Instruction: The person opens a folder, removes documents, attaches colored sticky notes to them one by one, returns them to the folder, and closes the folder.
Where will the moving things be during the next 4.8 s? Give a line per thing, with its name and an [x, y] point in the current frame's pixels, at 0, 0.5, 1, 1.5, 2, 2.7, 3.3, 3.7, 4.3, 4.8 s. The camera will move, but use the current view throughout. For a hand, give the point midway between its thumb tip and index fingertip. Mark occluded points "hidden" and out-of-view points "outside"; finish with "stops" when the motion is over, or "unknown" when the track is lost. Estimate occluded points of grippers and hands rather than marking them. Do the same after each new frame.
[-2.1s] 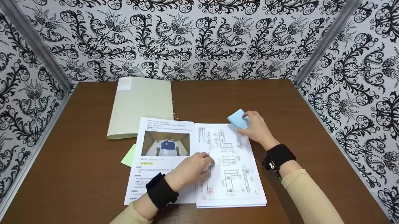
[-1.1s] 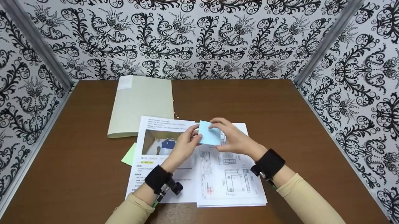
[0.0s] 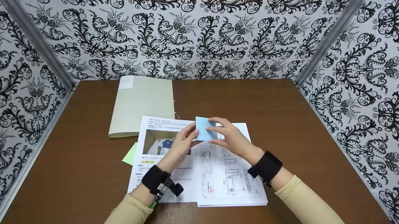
blue sticky note pad: [206, 129] [204, 128] [204, 128] [203, 132] [202, 136] [200, 139] [195, 138] [180, 136] [131, 135] [112, 149]
single blue sticky note: hidden hidden hidden hidden [207, 127] [210, 127] [215, 122] [227, 115] stops
left hand: [200, 128] [200, 127] [203, 129] [201, 127] [199, 130] [197, 132] [191, 132] [175, 131] [123, 129] [105, 143]
right hand: [209, 137] [210, 137] [212, 136] [210, 134] [213, 129] [216, 127] [223, 121] [233, 117] [235, 119] [235, 119]

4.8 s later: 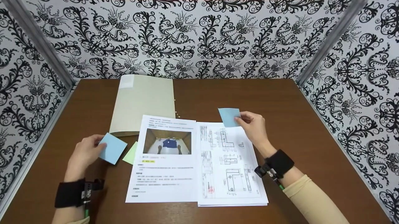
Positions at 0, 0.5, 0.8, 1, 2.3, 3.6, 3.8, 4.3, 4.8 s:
single blue sticky note: [229, 117] [230, 119] [229, 121] [229, 122] [215, 127] [219, 143] [221, 144] [219, 149] [221, 150]
left hand: [105, 142] [100, 145] [99, 149] [99, 148] [204, 129] [213, 134] [215, 135] [216, 140] [216, 141]
right hand: [236, 119] [236, 121] [236, 123] [236, 124] [226, 132] [224, 133] [225, 135] [226, 141] [226, 142]

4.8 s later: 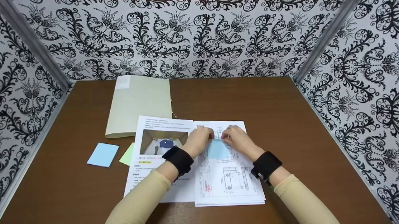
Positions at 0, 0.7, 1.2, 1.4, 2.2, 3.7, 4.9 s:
left hand: [213, 141] [212, 141] [211, 139] [212, 140] [210, 143] [210, 155] [210, 155]
right hand: [223, 141] [223, 140] [223, 141] [223, 140] [220, 146] [226, 151] [225, 152]

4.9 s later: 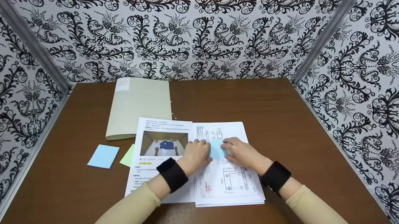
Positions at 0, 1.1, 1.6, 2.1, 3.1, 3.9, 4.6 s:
printed sheet with photo and green note: [163, 159] [163, 159] [163, 159] [162, 160] [169, 157] [203, 156] [213, 149]
left hand: [210, 155] [195, 142] [152, 132] [138, 144] [156, 127] [206, 123] [208, 126]
right hand: [224, 153] [224, 151] [225, 148] [225, 149] [223, 150] [213, 125] [225, 131]

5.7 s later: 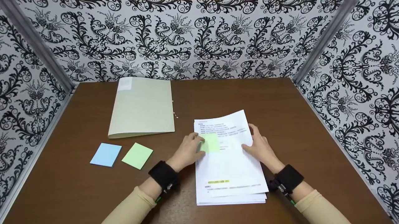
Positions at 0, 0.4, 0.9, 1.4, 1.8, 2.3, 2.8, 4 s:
left hand: [205, 148] [204, 150] [203, 152] [194, 140] [157, 129] [152, 130] [153, 120] [98, 107]
right hand: [248, 136] [246, 142] [241, 147] stops

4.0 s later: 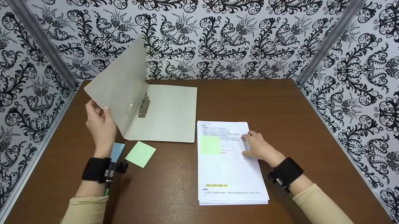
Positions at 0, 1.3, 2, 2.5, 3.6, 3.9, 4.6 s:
left hand: [103, 105] [111, 103] [87, 106] [141, 127] unknown
right hand: [244, 146] [193, 149] [194, 150] [194, 149] [222, 125] [240, 125] [244, 134]

